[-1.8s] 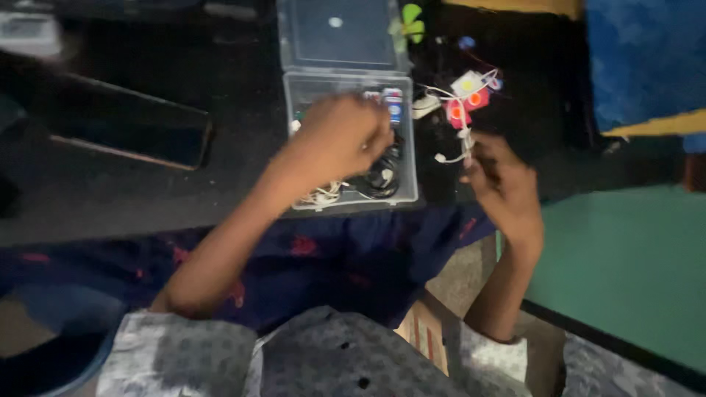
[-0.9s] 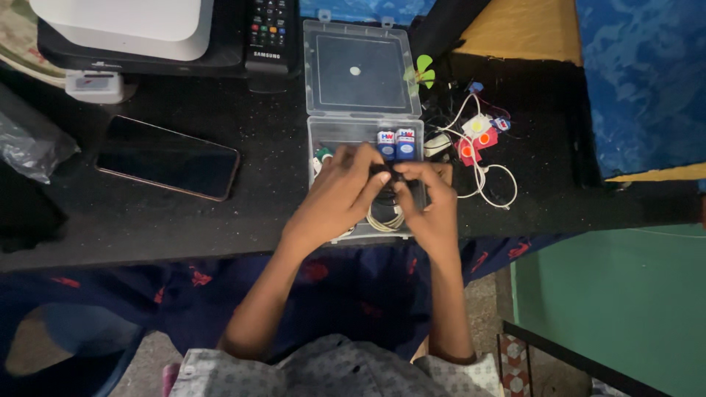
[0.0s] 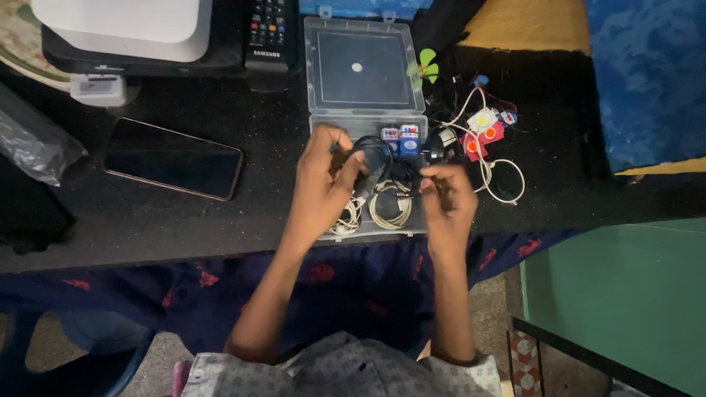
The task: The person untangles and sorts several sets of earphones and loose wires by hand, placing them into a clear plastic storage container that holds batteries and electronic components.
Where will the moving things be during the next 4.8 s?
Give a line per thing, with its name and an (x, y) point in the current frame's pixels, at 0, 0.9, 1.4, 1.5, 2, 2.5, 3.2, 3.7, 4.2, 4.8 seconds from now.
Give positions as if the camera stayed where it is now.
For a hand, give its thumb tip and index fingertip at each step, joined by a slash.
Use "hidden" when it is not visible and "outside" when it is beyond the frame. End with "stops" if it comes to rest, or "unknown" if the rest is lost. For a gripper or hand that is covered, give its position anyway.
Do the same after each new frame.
thick black cable: (388, 163) (388, 163) (386, 168) (384, 166) (383, 152) (391, 169) (506, 136) (481, 165) stops
green circuit board with white lead: (328, 158) (328, 158) (328, 158) (328, 158) (328, 158) (328, 158) (328, 158) hidden hidden (348, 172)
left hand: (358, 153)/(349, 146) (375, 161)/(379, 148) (379, 165)/(378, 152) (373, 161)/(370, 152) (349, 145)/(345, 126) (252, 118)/(253, 102) (515, 105)/(530, 95) (370, 172)/(375, 159) (334, 187)/(340, 164) (334, 188)/(342, 165)
right hand: (422, 178)/(424, 171) (389, 181)/(403, 180) (394, 180)/(409, 190) (399, 178)/(408, 185) (414, 187)/(418, 173) (538, 211)/(552, 203) (537, 186)/(562, 169) (482, 177)/(476, 170) (379, 190)/(373, 169) (368, 197)/(366, 178)

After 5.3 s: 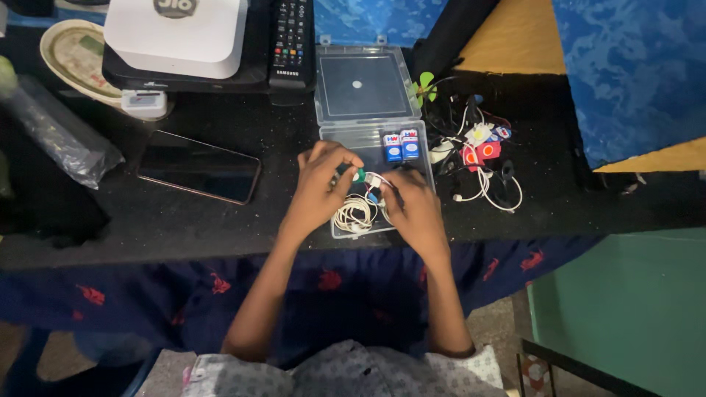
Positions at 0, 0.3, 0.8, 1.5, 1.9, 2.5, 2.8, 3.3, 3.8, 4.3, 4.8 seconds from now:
green circuit board with white lead: (360, 176) (360, 180) (490, 128) (459, 138) stops
small blue module: (372, 198) (372, 198) (372, 198) (372, 198) hidden hidden hidden hidden (365, 162) (400, 141) (412, 144)
left hand: (356, 176)/(359, 167) (353, 175)/(359, 168) (334, 182)/(356, 168) (328, 175)/(344, 142) (326, 173)/(340, 142) (327, 170)/(340, 144) (327, 170)/(341, 144) (328, 169)/(342, 145) (327, 170)/(340, 145) (328, 171)/(344, 153) (329, 170)/(344, 154)
right hand: (383, 186)/(382, 179) (390, 183)/(383, 180) (471, 169)/(471, 154) (379, 176)/(374, 163) (350, 194)/(349, 169) (351, 189)/(348, 173) (349, 195)/(344, 167) (352, 193)/(350, 162) (369, 178)/(356, 153) (419, 153)/(429, 120) (435, 156)/(483, 125)

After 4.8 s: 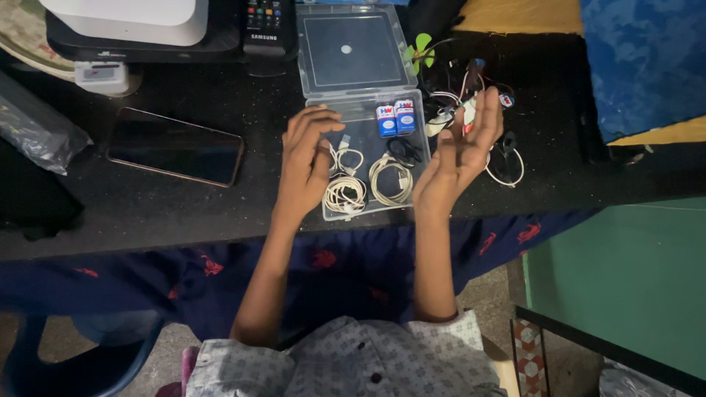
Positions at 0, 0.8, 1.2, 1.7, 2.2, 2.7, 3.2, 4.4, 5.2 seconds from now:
small blue module: (415, 115) (435, 118) stops
short white USB cable: (350, 158) (345, 162) (355, 143) (349, 144) (353, 144) (358, 138) (373, 146) (358, 150) (463, 129)
left hand: (325, 146)/(340, 128) (326, 146)/(340, 127) (324, 146)/(340, 127) (338, 150)/(339, 131) (336, 147)/(341, 135) (331, 148)/(341, 135) (330, 148)/(341, 135) (343, 154)/(341, 158) (325, 136)/(336, 114)
right hand: (440, 129)/(494, 92) (365, 168)/(357, 167) (372, 152)/(361, 143) (356, 171)/(350, 141) (354, 169)/(358, 142) (364, 158)/(369, 141) (388, 149)/(387, 133) (377, 149)/(375, 139) (486, 116)/(492, 115)

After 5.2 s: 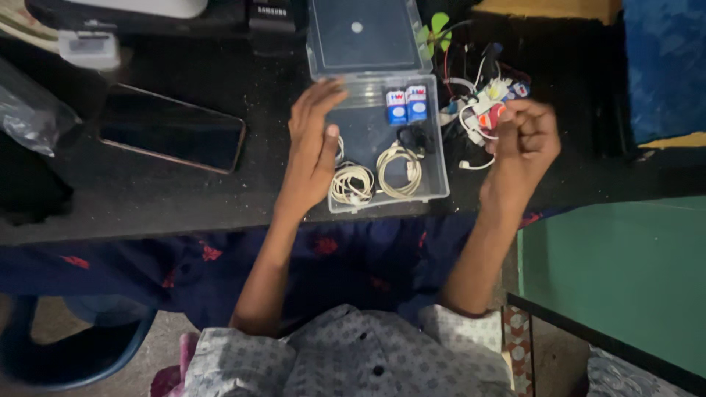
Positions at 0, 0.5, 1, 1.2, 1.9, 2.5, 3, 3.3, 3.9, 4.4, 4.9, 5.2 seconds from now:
short white USB cable: (479, 121) (460, 152) stops
short white USB cable: (338, 148) (338, 148) (347, 125) (356, 131) (347, 141) (336, 138) (462, 131) (493, 121) (477, 127) stops
thin black USB cable: (413, 139) (413, 139) (413, 139) (413, 139) (413, 139) (413, 139) (413, 139) (413, 139) (413, 139) (428, 132) (384, 144) (356, 152)
thin black connector cable: (413, 139) (413, 139) (413, 139) (413, 139) (413, 139) (413, 139) (413, 139) (413, 139) (413, 139) (431, 133) (389, 145) (364, 154)
left hand: (336, 125)/(349, 101) (312, 124)/(329, 98) (306, 133)/(324, 111) (335, 142)/(332, 121) (350, 163)/(342, 154) (326, 142)/(321, 144) (322, 136)/(329, 135) (324, 141)/(329, 137) (324, 148)/(330, 137) (326, 143)/(332, 140) (353, 174)/(349, 158) (331, 150)/(339, 147)
right hand: (504, 108)/(510, 108) (358, 148)/(356, 127) (358, 128)/(365, 129) (369, 131)/(381, 135) (359, 139)/(370, 142) (357, 147)/(367, 146) (460, 121)/(467, 111) (490, 132)/(514, 105) (412, 157)/(405, 122) (444, 130)/(436, 116) (406, 150)/(416, 144) (382, 155)/(389, 151)

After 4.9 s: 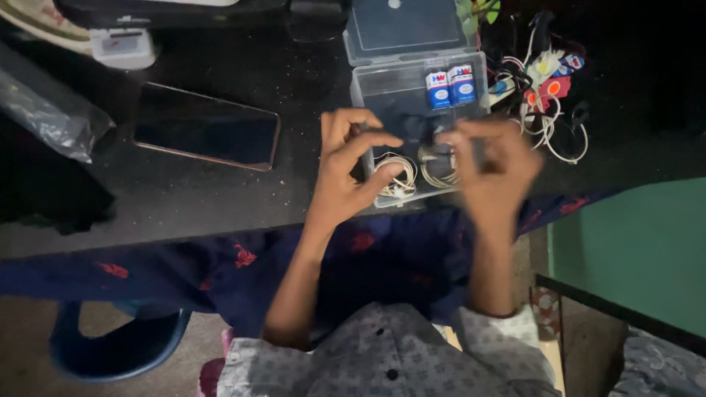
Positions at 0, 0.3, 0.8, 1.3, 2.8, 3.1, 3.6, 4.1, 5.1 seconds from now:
thin black USB cable: (425, 130) (394, 139) (392, 135) (390, 134) (344, 145) (338, 150) (335, 170) (327, 167) (281, 136)
thin black connector cable: (430, 131) (403, 141) (410, 140) (406, 140) (387, 172) (388, 182) (417, 178) (411, 179) (428, 141)
left hand: (394, 165)/(389, 147) (368, 139)/(376, 134) (351, 138)/(359, 153) (360, 138)/(379, 138) (314, 131)/(329, 160) (323, 132)/(334, 165) (341, 150)/(332, 183) (329, 145)/(326, 179) (267, 131)/(291, 131)
right hand: (451, 137)/(462, 131) (423, 144)/(432, 139) (456, 125)/(468, 120) (438, 117)/(441, 119) (375, 156)/(373, 107) (372, 175)/(375, 133) (410, 149)/(422, 132) (409, 141)/(407, 134) (457, 129)/(448, 120)

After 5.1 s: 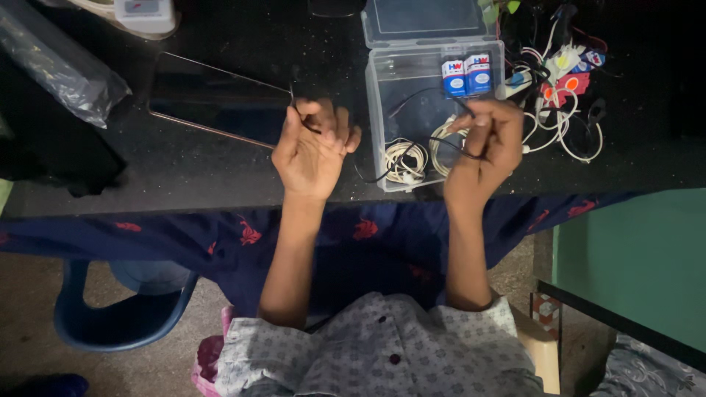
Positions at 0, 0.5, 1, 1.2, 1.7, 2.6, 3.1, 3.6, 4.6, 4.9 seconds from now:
thin black USB cable: (300, 115) (358, 120) (298, 116) (291, 112) (303, 83) (425, 147) (414, 141) (406, 149) (387, 183) (389, 185)
thin black connector cable: (447, 130) (446, 130) (470, 127) (490, 142) (554, 179) (480, 152) (451, 156) (442, 166) (430, 192) (429, 193)
left hand: (287, 108)/(312, 109) (356, 131)/(385, 115) (276, 101)/(302, 118) (280, 105)/(308, 129) (294, 101)/(305, 98) (423, 147)/(423, 143) (411, 139)/(406, 155) (408, 154)/(404, 174) (407, 186)/(408, 175) (408, 193)/(408, 180)
right hand: (478, 117)/(470, 108) (478, 116)/(467, 117) (481, 122)/(475, 119) (503, 149)/(524, 112) (583, 182)/(591, 168) (509, 136)/(503, 126) (453, 169)/(445, 145) (447, 160)/(441, 157) (438, 188)/(429, 192) (445, 192)/(432, 194)

